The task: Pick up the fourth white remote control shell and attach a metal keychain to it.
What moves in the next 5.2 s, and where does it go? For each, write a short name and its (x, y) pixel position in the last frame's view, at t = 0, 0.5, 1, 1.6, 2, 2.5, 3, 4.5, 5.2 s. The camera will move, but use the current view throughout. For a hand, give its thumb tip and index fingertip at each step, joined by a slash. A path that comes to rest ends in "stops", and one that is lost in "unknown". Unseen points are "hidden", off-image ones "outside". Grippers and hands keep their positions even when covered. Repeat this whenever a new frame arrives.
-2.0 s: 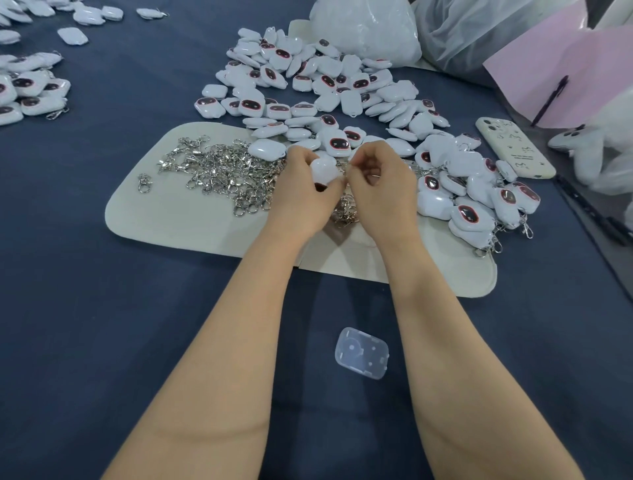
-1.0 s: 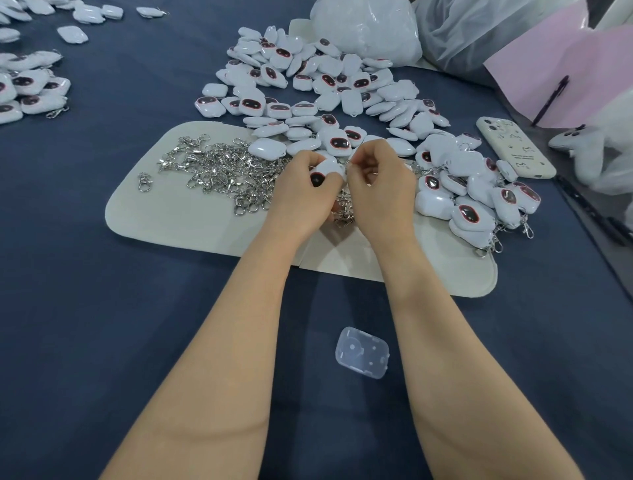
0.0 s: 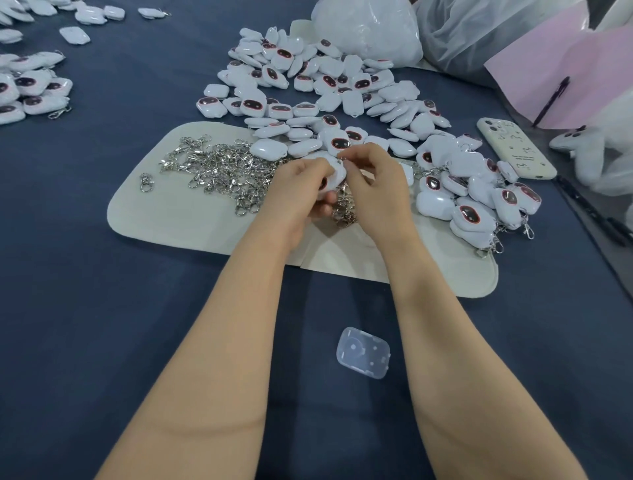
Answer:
white remote control shell: (329, 173) (322, 170) (326, 168) (333, 168) (325, 165) (317, 161) (327, 160) (315, 160) (483, 145)
metal keychain clasp: (342, 160) (335, 164) (344, 161) (351, 147) (343, 156) (338, 154) (344, 152) (342, 160) hidden
left hand: (328, 172)/(331, 171) (313, 170)/(311, 169) (323, 165)/(319, 153) (331, 159)/(338, 160) (318, 161)/(325, 150) (311, 158)/(315, 144) (321, 154)/(321, 143) (313, 156)/(315, 137) (283, 144)/(284, 136)
right hand: (347, 163)/(338, 156) (343, 169)/(336, 166) (346, 168)/(340, 159) (357, 150)/(356, 141) (355, 155)/(345, 149) (337, 165)/(336, 152) (346, 155)/(345, 149) (350, 163)/(343, 155) (390, 154)/(399, 122)

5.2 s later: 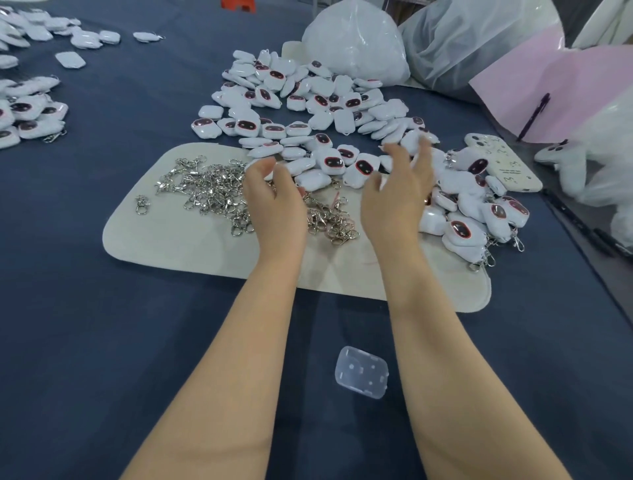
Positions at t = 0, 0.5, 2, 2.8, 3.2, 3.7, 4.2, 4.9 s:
white remote control shell: (362, 169) (366, 170) (309, 186) (303, 187) stops
left hand: (277, 166)/(278, 158) (301, 166)/(300, 161) (329, 176)/(329, 171) (316, 174)/(321, 179) (321, 179)/(328, 179) (314, 178)/(320, 179) (315, 179)/(320, 181) (312, 181)/(316, 182)
right hand: (382, 173)/(389, 142) (351, 169)/(363, 158) (342, 168)/(333, 157) (330, 176)/(327, 176) (335, 175)/(329, 180) (330, 181)/(329, 176) (330, 181)/(329, 178) (326, 187)/(327, 183)

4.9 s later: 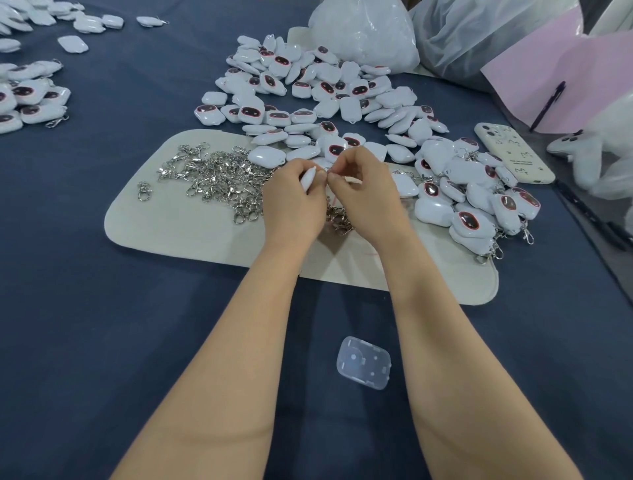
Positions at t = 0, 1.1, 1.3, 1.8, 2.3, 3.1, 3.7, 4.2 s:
white remote control shell: (309, 178) (316, 172) (323, 175) (316, 178) (316, 180) (323, 173) stops
metal keychain clasp: (328, 171) (340, 172) (351, 172) (339, 172) (337, 167) (334, 160) (336, 156) (333, 162)
left hand: (316, 168)/(320, 170) (332, 170)/(309, 170) (335, 169)/(326, 169) (327, 169)/(324, 176) (322, 168)/(313, 170) (317, 166)/(324, 173) (320, 165)/(328, 169) (311, 165)/(318, 175)
right hand: (330, 175)/(331, 171) (350, 169)/(348, 167) (353, 170)/(351, 168) (347, 171)/(344, 170) (339, 179)/(334, 180) (347, 159)/(337, 156) (341, 160)/(338, 152) (343, 165)/(336, 163)

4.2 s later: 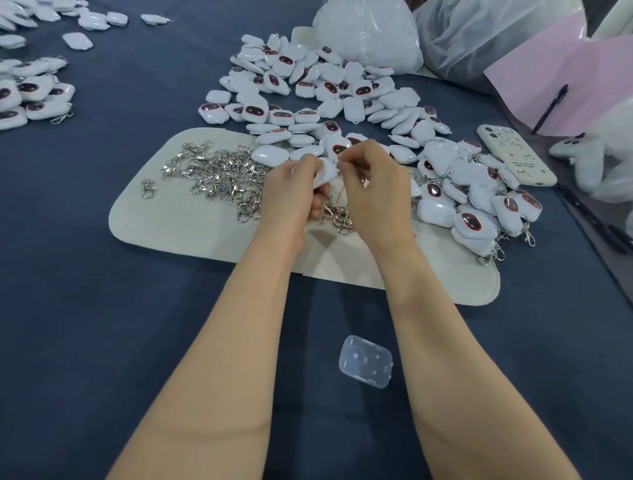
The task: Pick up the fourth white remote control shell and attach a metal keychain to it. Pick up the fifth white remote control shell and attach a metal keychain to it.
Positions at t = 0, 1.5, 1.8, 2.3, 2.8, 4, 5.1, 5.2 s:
white remote control shell: (323, 171) (314, 174) (317, 173) (373, 143) (440, 165) (412, 174) stops
metal keychain clasp: (337, 162) (336, 171) (337, 167) (378, 181) hidden hidden hidden hidden
white remote control shell: (337, 146) (337, 146) (337, 146) (337, 146) (337, 146) (290, 158) (297, 163) (296, 162)
left hand: (315, 165)/(322, 174) (321, 164)/(317, 175) (314, 167)/(320, 174) (286, 139)/(293, 147) (278, 147)/(288, 148) (287, 150)/(297, 153) (293, 157)/(299, 152) (294, 157)/(299, 152)
right hand: (347, 165)/(340, 163) (345, 171)/(340, 172) (341, 172)/(332, 162) (391, 142)/(394, 141) (388, 159)/(399, 131) (349, 174)/(362, 163) (369, 188)/(373, 183) (377, 172)/(377, 171)

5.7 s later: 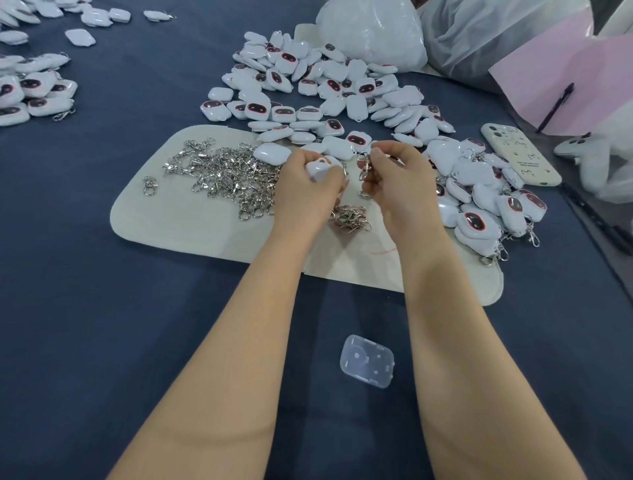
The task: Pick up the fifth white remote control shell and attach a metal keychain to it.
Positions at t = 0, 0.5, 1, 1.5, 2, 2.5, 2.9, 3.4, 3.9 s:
metal keychain clasp: (365, 172) (354, 179) (341, 164) (334, 163) (336, 164) (331, 162) (333, 164) (343, 162) (337, 162)
left hand: (337, 170)/(332, 163) (343, 171)/(346, 168) (338, 167)/(341, 170) (324, 158)/(327, 162) (328, 163)/(330, 170) (327, 161)/(331, 170) (326, 161)/(329, 167) (342, 161)/(340, 164) (328, 164)/(329, 172)
right hand: (373, 152)/(370, 148) (354, 161)/(350, 160) (352, 145)/(338, 159) (335, 173)/(327, 160) (342, 169)/(335, 158) (339, 176)/(326, 158) (336, 171)/(327, 157) (349, 162)/(343, 161) (344, 168)/(342, 157)

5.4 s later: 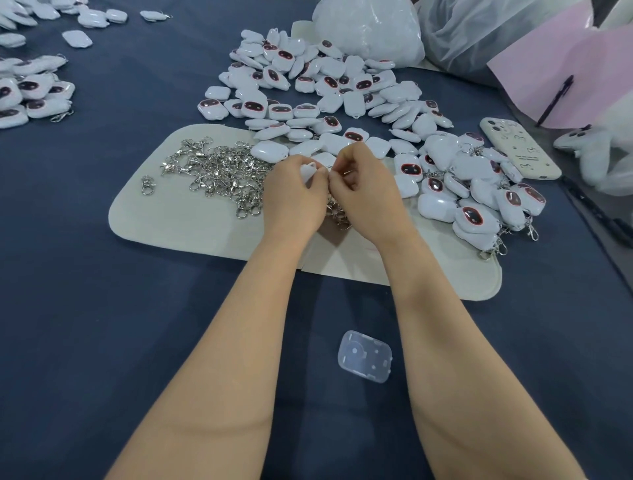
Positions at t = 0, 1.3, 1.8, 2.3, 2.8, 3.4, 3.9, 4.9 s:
white remote control shell: (309, 172) (321, 174) (318, 174) (320, 172) (321, 166) (323, 171) (312, 164) (315, 164)
metal keychain clasp: (329, 172) (341, 170) (337, 171) (335, 174) (337, 164) (339, 151) (337, 165) (337, 155)
left hand: (318, 164)/(318, 166) (326, 168)/(328, 156) (323, 166)/(322, 153) (323, 165)/(320, 152) (315, 167)/(316, 155) (324, 164)/(325, 161) (317, 156)/(320, 144) (312, 157)/(312, 151)
right hand: (331, 173)/(335, 171) (346, 170)/(344, 167) (344, 172)/(340, 170) (342, 173)/(340, 171) (335, 177)/(331, 175) (343, 156)/(343, 148) (350, 164)/(341, 163) (345, 156)/(338, 151)

